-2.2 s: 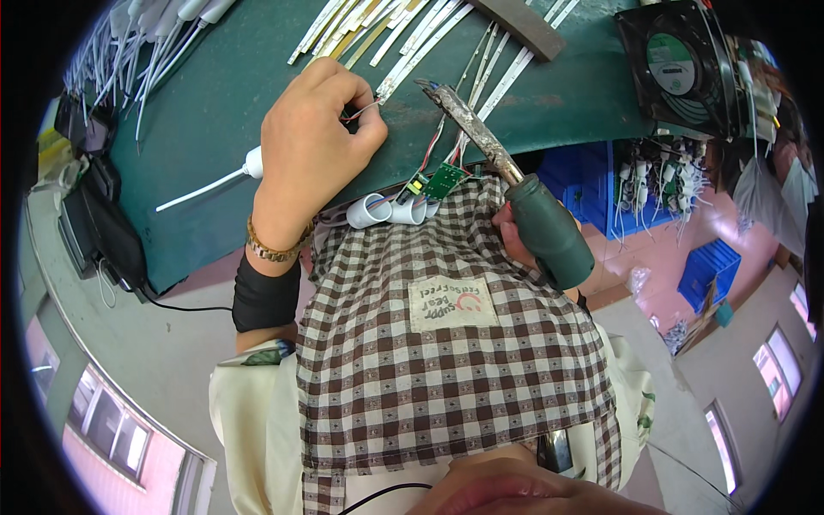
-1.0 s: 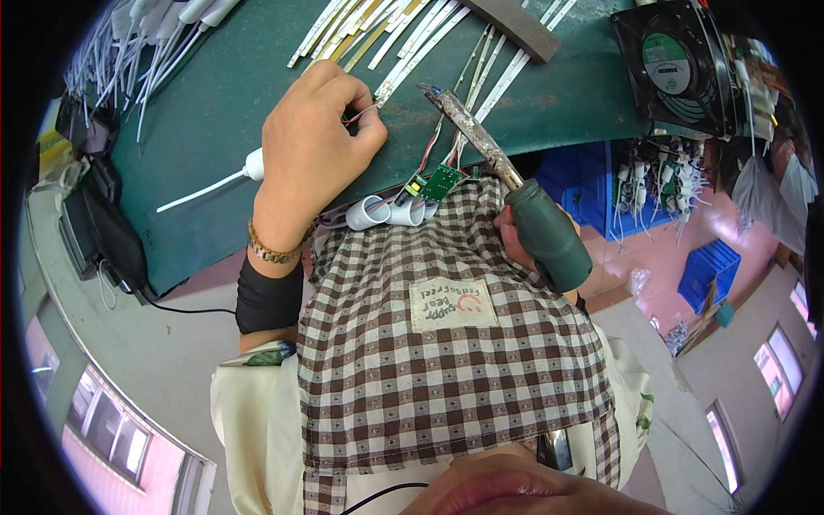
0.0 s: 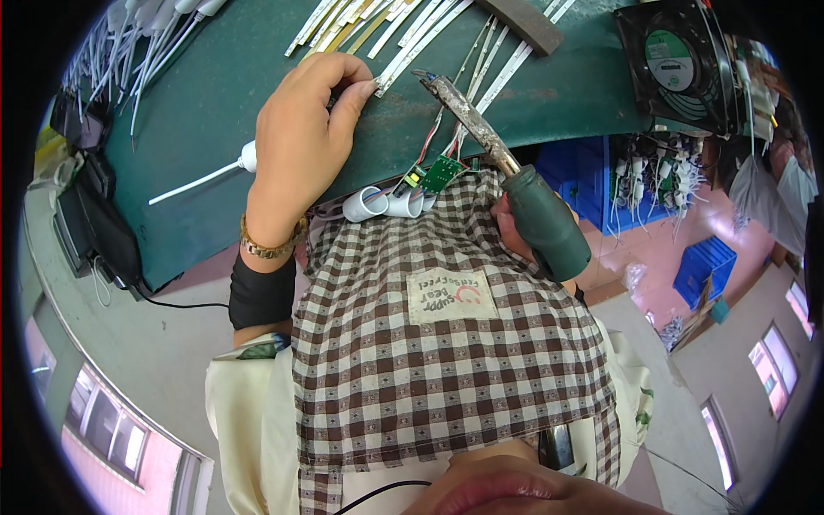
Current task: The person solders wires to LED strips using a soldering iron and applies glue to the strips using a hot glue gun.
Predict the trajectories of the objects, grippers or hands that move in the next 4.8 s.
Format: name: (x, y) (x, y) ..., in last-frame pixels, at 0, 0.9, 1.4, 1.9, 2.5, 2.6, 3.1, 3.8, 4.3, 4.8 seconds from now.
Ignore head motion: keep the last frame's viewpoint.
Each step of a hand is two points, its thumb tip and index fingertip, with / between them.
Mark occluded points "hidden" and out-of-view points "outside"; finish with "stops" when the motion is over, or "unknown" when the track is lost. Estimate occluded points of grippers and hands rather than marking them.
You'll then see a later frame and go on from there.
green soldering gun: (528, 196) (527, 183) (536, 175) (526, 178) (524, 183) (540, 187) (537, 180) (546, 183) (536, 171) (524, 174)
left hand: (365, 92)/(358, 82) (359, 99)/(358, 90) (359, 110)/(354, 109) (361, 108)/(354, 108) (359, 106)/(352, 109) (361, 105)/(354, 108) (365, 110)/(360, 111) stops
right hand: (503, 210)/(502, 197) (500, 203)/(503, 183) (506, 213)/(504, 185) (500, 215)/(500, 197) (510, 214)/(510, 196) (524, 214)/(523, 196) (507, 221)/(512, 190) (516, 218)/(522, 186) (509, 213)/(509, 176) (508, 222)/(502, 191)

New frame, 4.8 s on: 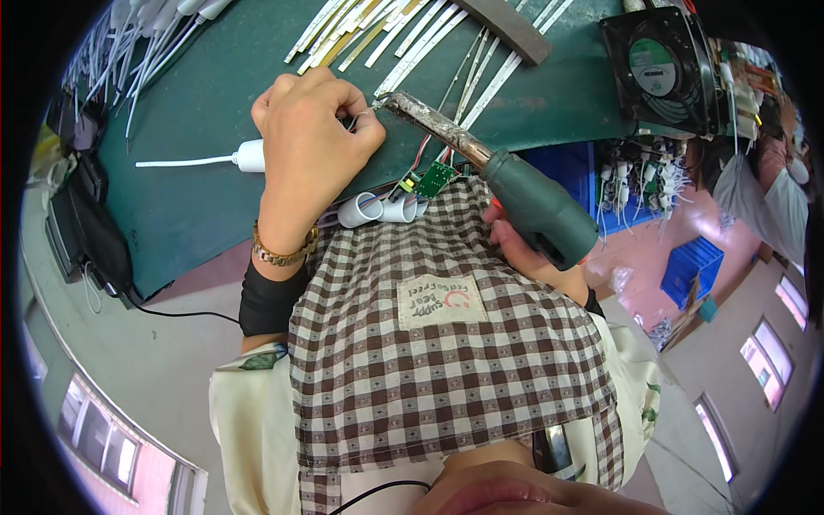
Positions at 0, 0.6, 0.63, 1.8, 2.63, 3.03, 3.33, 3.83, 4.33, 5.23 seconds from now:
green soldering gun: (512, 180) (515, 185) (519, 184) (755, 169) (575, 179) (565, 182) (557, 179) (556, 178) (539, 182) (530, 182)
white end cap with cable and driver board: (251, 157) (249, 164) (249, 163) (245, 162) (245, 155) (245, 156) (244, 154) (227, 155) (240, 150) (244, 150)
left hand: (360, 117)/(355, 118) (357, 123)/(352, 124) (357, 123)/(352, 124) (332, 116)/(327, 120) (349, 112)/(341, 113) (356, 115)/(346, 117) (354, 113)/(347, 110) (344, 112)/(337, 106) (345, 120)/(339, 119) (348, 136)/(345, 132)
right hand: (497, 227)/(492, 197) (494, 228)/(492, 195) (496, 228)/(494, 194) (719, 143)/(731, 136) (524, 213)/(537, 177) (516, 217)/(523, 190) (508, 216)/(514, 191) (508, 215)/(515, 195) (503, 216)/(507, 190) (488, 217)/(496, 194)

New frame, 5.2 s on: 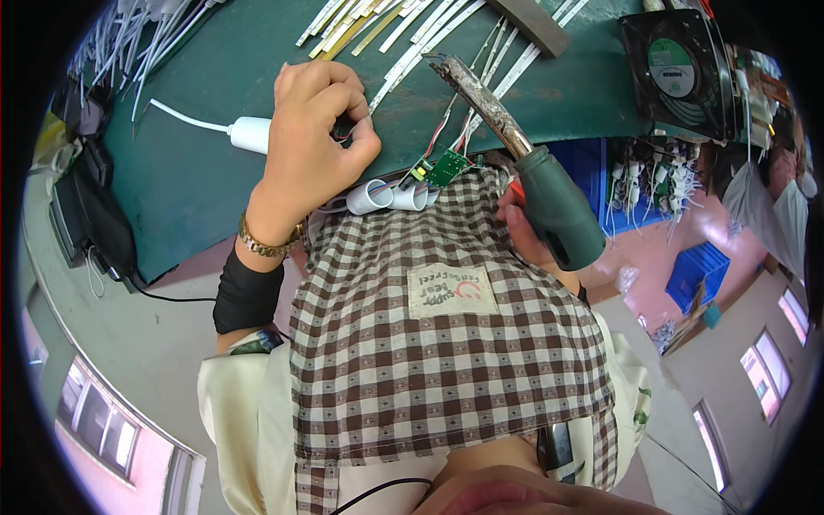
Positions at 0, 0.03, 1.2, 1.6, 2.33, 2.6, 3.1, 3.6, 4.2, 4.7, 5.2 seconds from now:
green soldering gun: (542, 176) (543, 177) (509, 190) (542, 189) (550, 194) (548, 193) (540, 189) (551, 196) (562, 195) (571, 195) (552, 194)
white end cap with cable and driver board: (251, 134) (250, 134) (247, 135) (247, 134) (245, 133) (243, 131) (242, 136) (258, 157) (281, 180) (433, 197) (415, 197)
white LED strip: (416, 59) (416, 59) (416, 59) (416, 59) (416, 59) (416, 59) (416, 59) (421, 75) (429, 79) (455, 72) (448, 76)
left hand: (359, 122)/(355, 118) (358, 122)/(354, 118) (355, 120)/(351, 114) (357, 121)/(351, 117) (354, 118)/(348, 117) (351, 117)/(345, 115) (352, 116)/(347, 112) (371, 144)/(370, 144) (410, 173)/(407, 111) (433, 208)/(429, 152) outside
right hand: (498, 210)/(507, 186) (499, 212)/(507, 189) (494, 221)/(494, 195) (507, 223)/(513, 194) (507, 222)/(509, 198) (508, 221)/(510, 196) (500, 217)/(503, 193) (518, 211)/(520, 190) (525, 213)/(529, 188) (529, 210)/(534, 190) (513, 215)/(523, 194)

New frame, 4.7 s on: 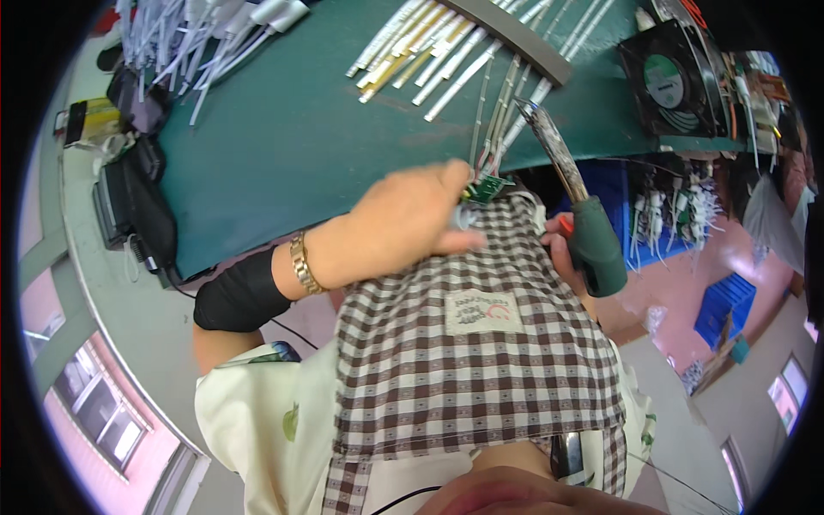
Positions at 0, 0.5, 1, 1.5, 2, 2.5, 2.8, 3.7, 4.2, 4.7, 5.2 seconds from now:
green soldering gun: (590, 219) (573, 221) (563, 218) (561, 219) (559, 210) (542, 215) (538, 215) (544, 221) (576, 223) (562, 229) (560, 223)
white end cap with cable and driver board: (463, 219) (446, 217) stops
white end cap with cable and driver board: hidden (246, 22) (311, 137) (305, 143) (315, 138) (317, 137) (314, 138) stops
left hand: (463, 229)/(460, 178) outside (403, 110)/(403, 99) (395, 129)/(391, 125) (414, 134)/(410, 130) (414, 134)/(409, 128) stops
right hand: (552, 235)/(555, 215) (537, 242)/(546, 221) (529, 236)/(533, 218) (537, 235)/(535, 216) (529, 241)/(527, 215) (519, 257)/(522, 230) (521, 251)/(525, 224) (528, 243)/(529, 223) (547, 248)/(544, 222) (538, 244)/(537, 223) (540, 238)/(540, 217)

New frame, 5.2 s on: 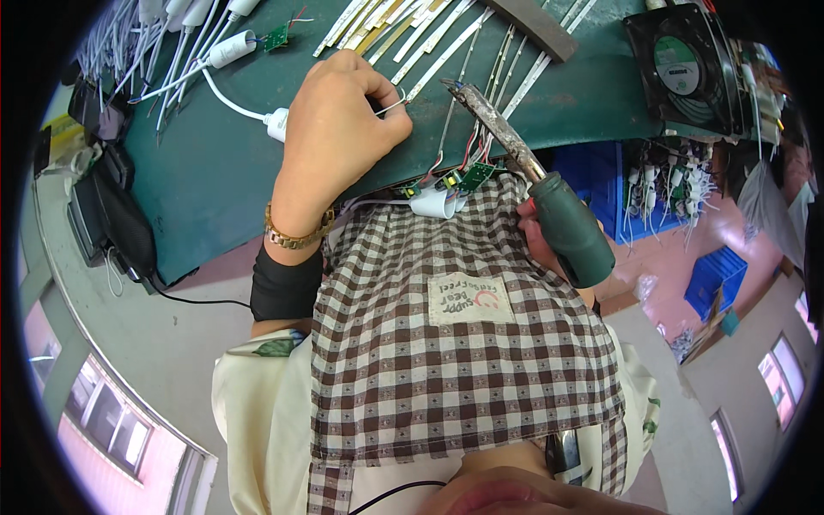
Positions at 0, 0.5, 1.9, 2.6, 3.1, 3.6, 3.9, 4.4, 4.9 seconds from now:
green soldering gun: (554, 201) (550, 200) (532, 203) (527, 190) (522, 191) (544, 193) (547, 193) (555, 194) (558, 193)
white end cap with cable and driver board: (277, 125) (283, 123) (285, 124) (286, 122) (281, 123) (280, 122) (280, 122) (279, 122) (382, 204)
white end cap with cable and driver board: (232, 49) (232, 49) (232, 49) (232, 49) (232, 49) (232, 49) (232, 49) (232, 49) (249, 111)
left hand: (392, 110)/(383, 104) (397, 95)/(388, 92) (386, 104)/(382, 102) (390, 108)/(386, 108) (391, 108)/(384, 108) (391, 108)/(384, 104) (391, 105)/(382, 102) (392, 105)/(382, 97) (400, 183)/(390, 134)
right hand: (533, 216)/(533, 194) (524, 221)/(531, 196) (509, 223)/(522, 198) (512, 229)/(519, 203) (511, 234)/(517, 203) (521, 218)/(523, 196) (523, 213)/(527, 193) (528, 214)/(533, 192) (526, 219)/(531, 198)

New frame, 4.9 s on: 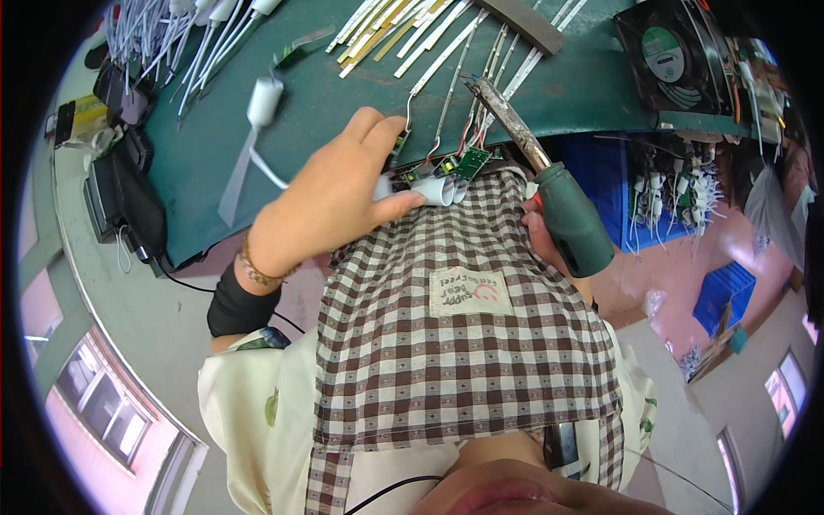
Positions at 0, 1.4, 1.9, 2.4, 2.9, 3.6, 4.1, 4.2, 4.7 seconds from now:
green soldering gun: (559, 192) (550, 188) (545, 189) (542, 183) (542, 183) (542, 186) (529, 181) (529, 178) (519, 164)
white end cap with cable and driver board: (264, 100) hidden (272, 122) (272, 134) (270, 135) (269, 135) (279, 144) (282, 141) hidden
left hand: (402, 174)/(393, 128) (334, 51)/(347, 40) (390, 69)/(388, 55) (381, 84)/(375, 80) (383, 95)/(377, 90) (382, 87)/(379, 88) (379, 87)/(371, 89) stops
right hand: (528, 218)/(533, 197) (532, 208)/(534, 188) (527, 208)/(530, 185) (524, 203)/(526, 181) (523, 201)/(524, 182) (522, 203)/(524, 187) (512, 201)/(514, 186) (511, 202)/(510, 189) (502, 214)/(504, 184)

